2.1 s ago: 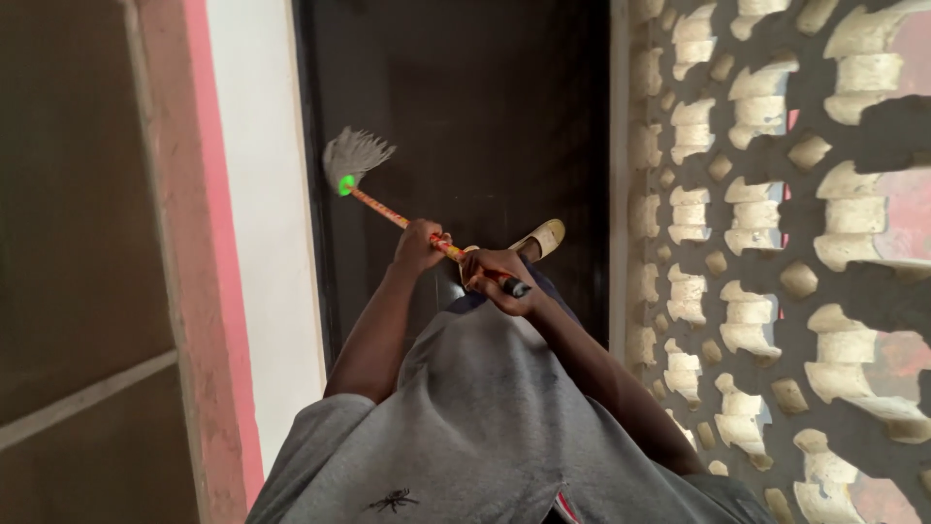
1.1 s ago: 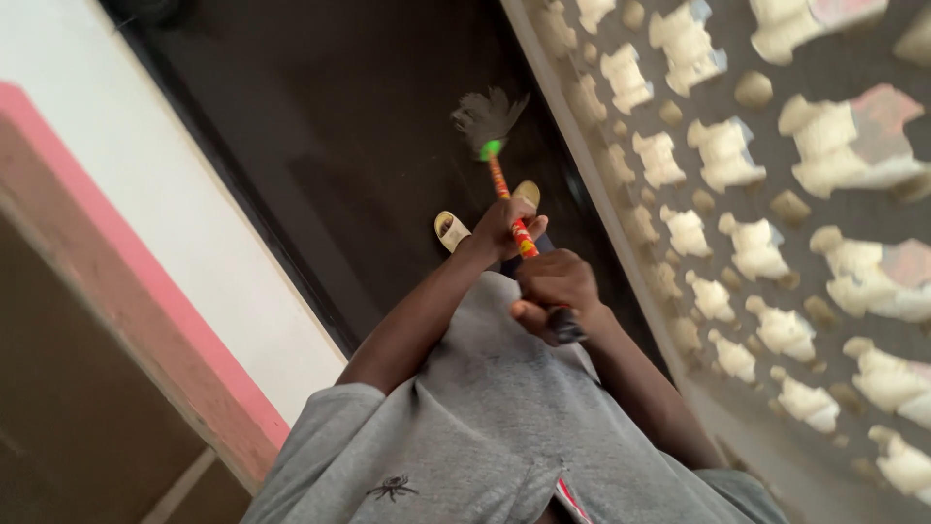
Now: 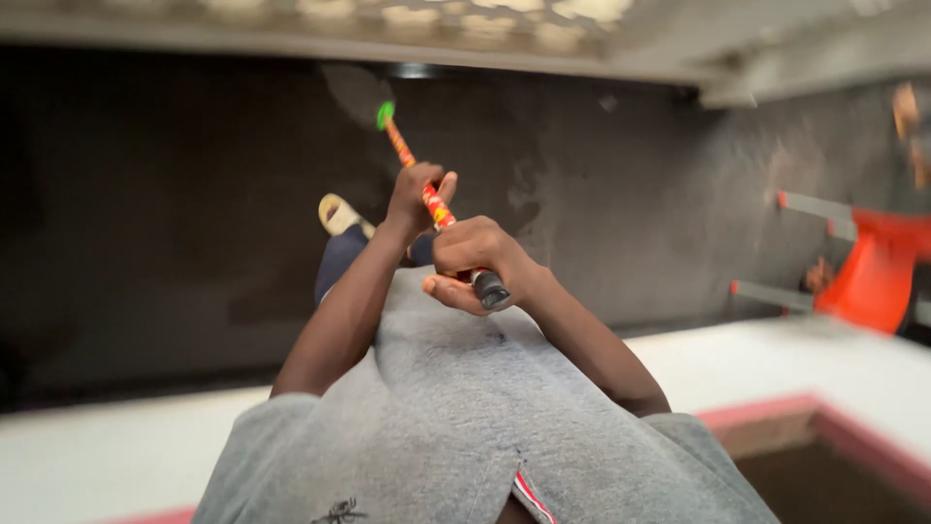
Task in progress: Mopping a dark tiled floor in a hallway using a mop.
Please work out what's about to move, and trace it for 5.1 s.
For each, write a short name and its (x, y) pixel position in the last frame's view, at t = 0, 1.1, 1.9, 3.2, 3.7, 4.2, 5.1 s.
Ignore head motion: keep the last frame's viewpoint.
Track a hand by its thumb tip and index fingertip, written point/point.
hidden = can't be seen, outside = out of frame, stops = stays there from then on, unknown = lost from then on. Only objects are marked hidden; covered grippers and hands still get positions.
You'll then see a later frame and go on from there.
string mop with red and yellow handle: (404, 154) (405, 222) (522, 185) (616, 272) (631, 185) (581, 200) (556, 356)
left hand: (455, 175)/(431, 192) (423, 257)/(399, 257) (505, 249)/(481, 237) (561, 287)/(554, 277) (555, 232)/(541, 210) (525, 215)/(518, 211) (513, 366)/(493, 353)
right hand: (431, 285)/(473, 280) (348, 335)/(396, 348) (456, 297)/(488, 319) (592, 210)/(582, 244) (621, 210)/(602, 241) (554, 242)/(558, 269) (541, 418)/(531, 435)

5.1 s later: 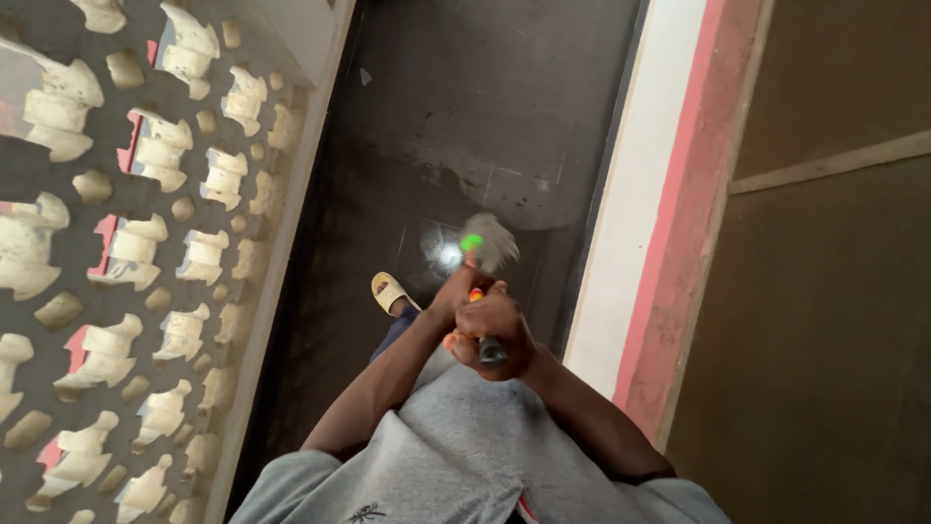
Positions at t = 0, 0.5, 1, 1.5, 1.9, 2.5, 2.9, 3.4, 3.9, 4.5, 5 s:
string mop with red and yellow handle: (471, 261) (353, 223) (380, 238) (274, 242) (384, 289) (480, 369) (371, 385) outside outside (368, 449) outside
left hand: (503, 288)/(488, 299) (412, 260)/(412, 260) (413, 277)/(412, 287) (327, 262)/(325, 275) (422, 302)/(412, 314) (484, 353)/(476, 357) (418, 376)/(409, 387) (351, 487)/(356, 503) outside (438, 427)/(435, 435) (397, 508)/(382, 515)
right hand: (451, 336)/(479, 343) (373, 307)/(407, 302) (287, 277)/(319, 293) (281, 352)/(308, 340) (380, 407)/(418, 396) (467, 469)/(482, 471) (398, 511)/(421, 496) outside outside outside outside

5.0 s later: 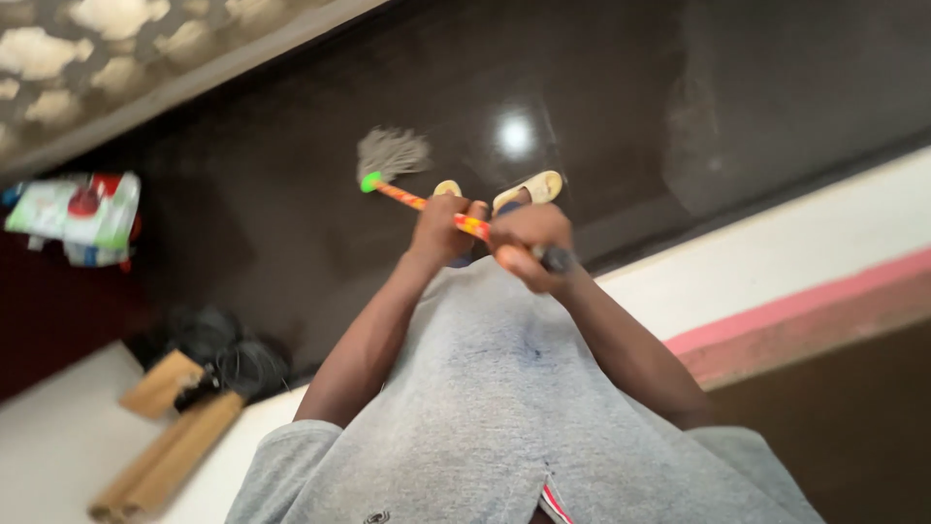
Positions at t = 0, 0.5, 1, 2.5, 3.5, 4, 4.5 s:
string mop with red and yellow handle: (410, 199) (361, 239) (624, 98) (151, 163) (8, 127) outside outside
left hand: (489, 236)/(468, 228) (421, 219)/(411, 238) (659, 142)/(628, 155) (279, 142)/(271, 159) (119, 83)/(115, 97) (46, 80)/(95, 112) (25, 162)/(58, 180)
right hand: (498, 254)/(514, 260) (450, 262)/(472, 262) (734, 225)/(720, 223) (215, 211)/(246, 191) (10, 92)/(52, 80) outside outside

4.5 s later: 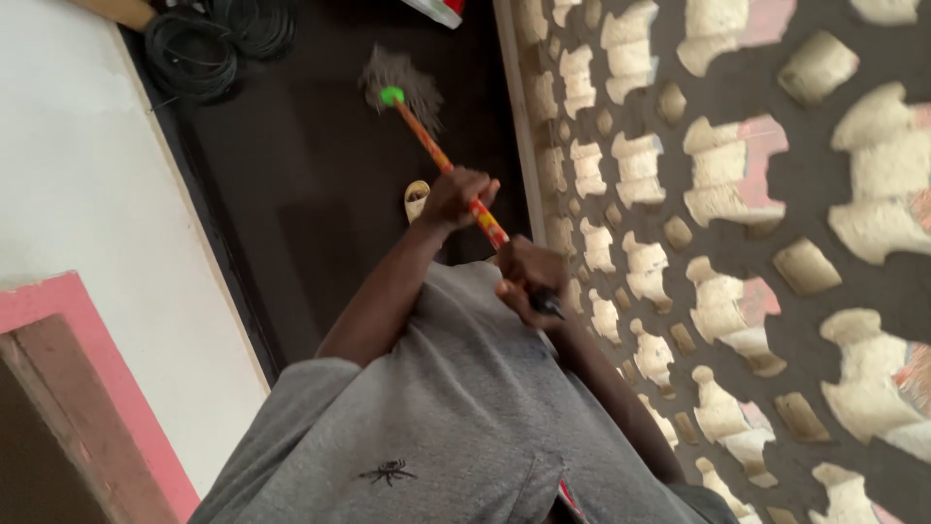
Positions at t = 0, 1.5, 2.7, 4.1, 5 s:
string mop with red and yellow handle: (436, 154) (341, 11) (192, 145) (410, 217) (299, 300)
left hand: (498, 186)/(478, 197) (457, 24)/(441, 60) (297, 162)/(293, 175) (491, 232)/(464, 247) (391, 307)/(372, 317)
right hand: (500, 285)/(523, 291) (438, 39)/outside (302, 222)/(312, 205) (464, 318)/(488, 324) (327, 433)/(370, 431)

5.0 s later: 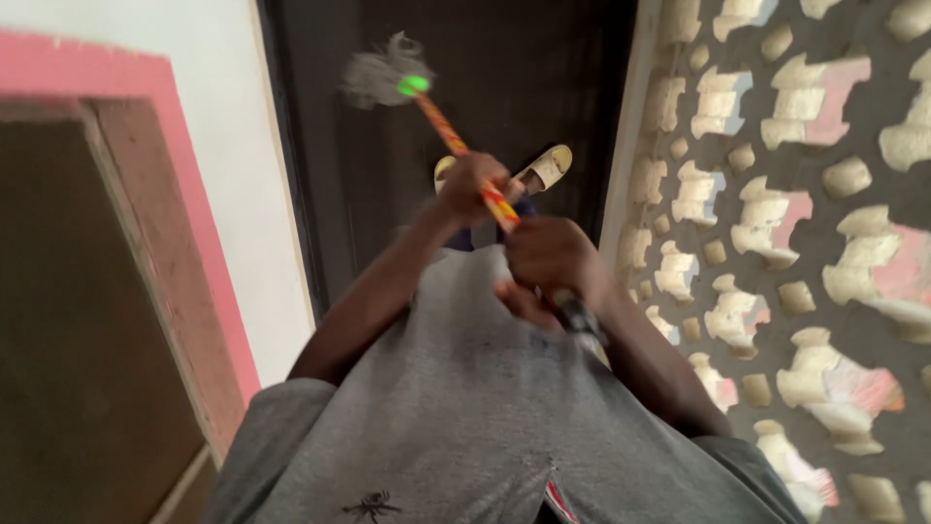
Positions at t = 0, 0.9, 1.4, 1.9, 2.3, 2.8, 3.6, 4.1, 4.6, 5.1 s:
string mop with red and yellow handle: (452, 141) (448, 179) (419, 238) (645, 292) (622, 309) (439, 336) (411, 393) (571, 397) (535, 414) (414, 411)
left hand: (520, 186)/(491, 194) (525, 222)/(513, 220) (482, 244)/(457, 253) (649, 318)/(627, 312) (627, 327)/(625, 322) (493, 323)/(476, 327) (451, 372)/(433, 378) (568, 396)/(552, 391) (554, 398)/(536, 403) (449, 399)/(435, 403)
right hand: (501, 280)/(551, 287) (556, 298)/(549, 297) (496, 365)/(529, 365) (619, 424)/(643, 437) (649, 447)/(648, 442) (499, 467)/(510, 460) outside (520, 496)/(530, 501) outside (474, 503)/(473, 495)

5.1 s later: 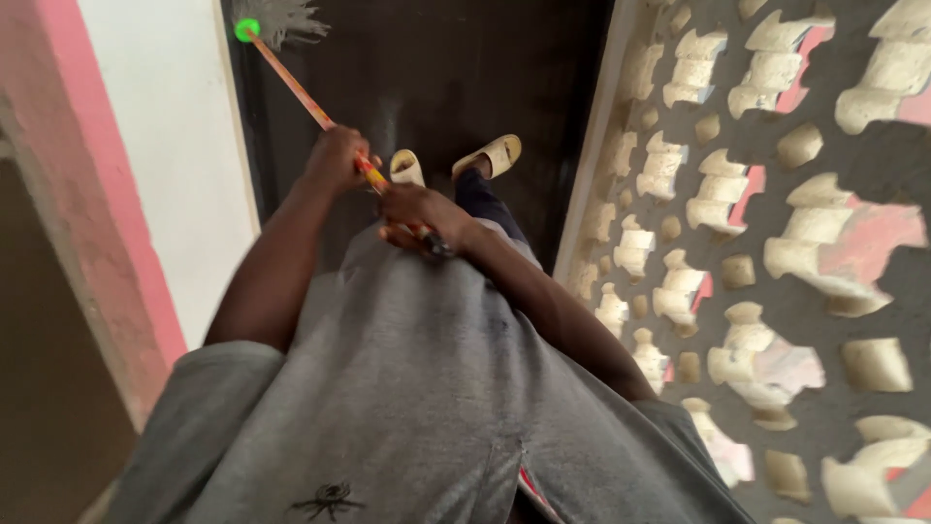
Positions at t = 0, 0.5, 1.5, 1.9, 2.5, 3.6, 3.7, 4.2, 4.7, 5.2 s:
string mop with red and yellow handle: (314, 111) (354, 141) (370, 190) (296, 197) (513, 330) (379, 362) (346, 356) (352, 389) (472, 417) (341, 366)
left hand: (383, 163)/(361, 164) (431, 177)/(404, 181) (460, 213)/(434, 219) (368, 217)/(350, 219) (528, 325)/(508, 315) (439, 345)/(408, 348) (410, 342)/(386, 344) (412, 382)/(391, 384) (510, 428)/(495, 418) (416, 356)/(403, 351)
right hand: (385, 231)/(386, 224) (364, 289)/(398, 300) (492, 301)/(488, 294) (372, 289)/(382, 297) (474, 520)/(498, 486) (440, 495)/(438, 473) (409, 474)/(410, 458) outside outside (408, 460)/(415, 450)

